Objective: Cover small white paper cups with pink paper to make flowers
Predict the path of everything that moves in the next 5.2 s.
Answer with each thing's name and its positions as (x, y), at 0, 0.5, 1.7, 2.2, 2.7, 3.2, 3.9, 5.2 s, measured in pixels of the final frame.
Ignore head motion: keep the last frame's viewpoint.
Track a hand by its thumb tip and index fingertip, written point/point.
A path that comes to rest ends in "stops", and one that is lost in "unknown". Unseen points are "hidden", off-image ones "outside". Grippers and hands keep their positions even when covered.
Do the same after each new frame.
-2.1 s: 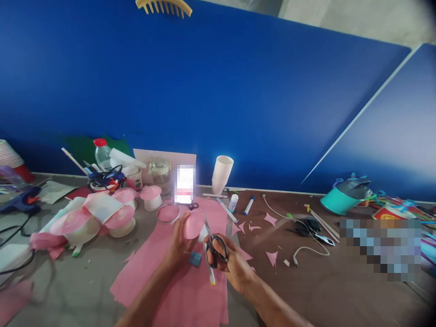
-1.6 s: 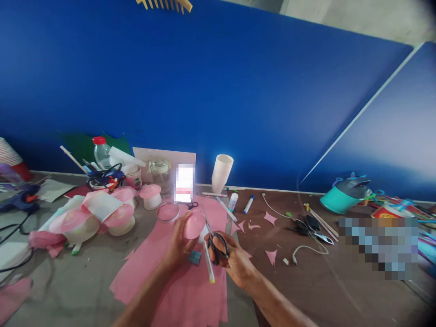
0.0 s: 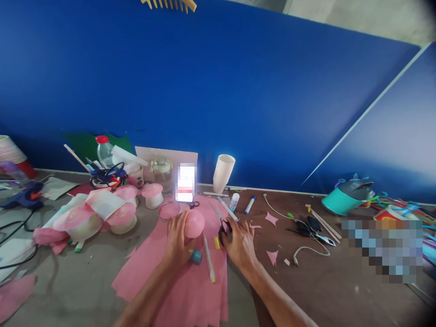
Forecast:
black-handled scissors: (223, 226) (225, 224) (229, 220) stops
white marker with yellow end: (209, 260) (209, 260) (209, 260) (209, 260) (209, 260) (209, 260) (210, 264) (230, 240)
left hand: (192, 232)/(190, 211) (194, 232)/(183, 208) (198, 237)/(194, 213) (197, 238)/(191, 212) (199, 246)/(201, 220) (199, 240)/(201, 217) (195, 233)/(192, 212) (200, 234)/(193, 210)
right hand: (226, 231)/(225, 219) (228, 231)/(228, 219) (218, 242)/(217, 224) (212, 252)/(202, 235) (212, 252)/(202, 233) (212, 251)/(204, 232) (213, 256)/(207, 258) (224, 240)/(220, 228)

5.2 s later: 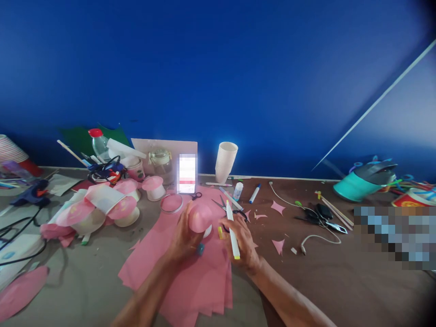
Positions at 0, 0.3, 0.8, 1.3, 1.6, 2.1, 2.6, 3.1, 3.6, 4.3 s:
white paper cup with pink paper top: (200, 219) (208, 227) (210, 230) (210, 230) (210, 230) (209, 230) (210, 230) (202, 222) stops
white marker with yellow end: (232, 232) (229, 231) (220, 230) (221, 227) (220, 228) (221, 227) (236, 226) (226, 250) stops
left hand: (202, 225)/(193, 202) (207, 236)/(197, 207) (210, 242)/(201, 208) (208, 241)/(204, 210) (207, 242)/(205, 211) (203, 241)/(208, 222) (209, 238)/(205, 222) (202, 229)/(197, 214) stops
right hand: (227, 232)/(221, 220) (218, 239)/(218, 222) (212, 240)/(209, 220) (212, 238)/(209, 218) (210, 239)/(210, 218) (211, 239)/(209, 216) (223, 233)/(228, 214) (219, 258)/(210, 238) (218, 251)/(210, 241) (219, 249)/(212, 243)

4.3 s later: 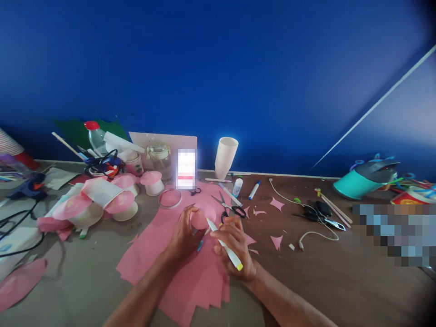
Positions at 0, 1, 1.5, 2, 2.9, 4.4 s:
right hand: (217, 245)/(210, 239) (217, 245)/(208, 234) (217, 246)/(209, 239) (225, 246)/(213, 234) (222, 245)/(211, 234) (217, 256)/(207, 244)

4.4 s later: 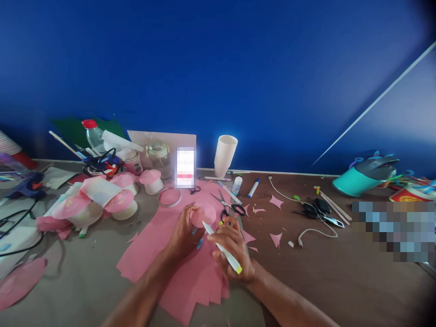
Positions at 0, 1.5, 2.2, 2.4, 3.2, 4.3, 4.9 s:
white marker with yellow end: (223, 248) (229, 243) (229, 243) (229, 242) (224, 247) (233, 225) (229, 222)
left hand: (199, 226)/(196, 209) (202, 223)/(196, 208) (202, 223)/(196, 208) (202, 222)/(196, 208) (199, 224)/(196, 208) (203, 224)/(197, 208) (206, 231)/(203, 212)
right hand: (216, 253)/(207, 241) (222, 244)/(213, 237) (221, 241)/(212, 235) (221, 238)/(214, 235) (217, 249)/(208, 240) (226, 227)/(222, 212) (217, 229)/(220, 208)

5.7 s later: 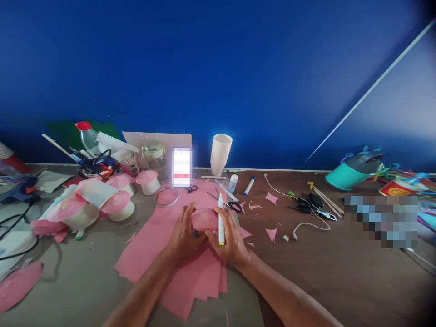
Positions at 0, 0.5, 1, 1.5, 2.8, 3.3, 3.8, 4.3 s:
white marker with yellow end: (221, 220) (224, 219) (229, 216) (232, 214) (230, 220) stops
left hand: (204, 229)/(196, 203) (201, 226)/(191, 200) (201, 229)/(193, 199) (202, 231)/(199, 202) (209, 236)/(198, 203) (209, 239)/(201, 206) (208, 233)/(199, 203) (208, 233)/(207, 206)
right hand: (208, 230)/(215, 207) (210, 231)/(216, 207) (219, 217)/(222, 202) (222, 214)/(224, 204) (221, 214)/(219, 210) (219, 216)/(216, 213) stops

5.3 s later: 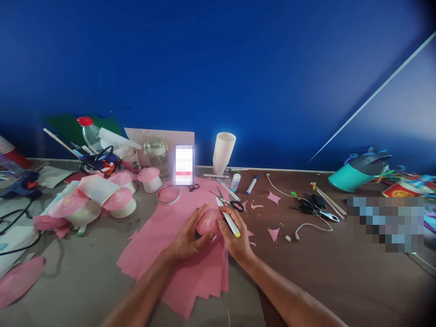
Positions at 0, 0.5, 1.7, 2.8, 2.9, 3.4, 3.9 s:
left hand: (211, 232)/(208, 206) (213, 236)/(203, 200) (210, 219)/(213, 212) (211, 229)/(205, 201) (211, 230)/(202, 199) (204, 227)/(210, 217) (203, 226)/(204, 211)

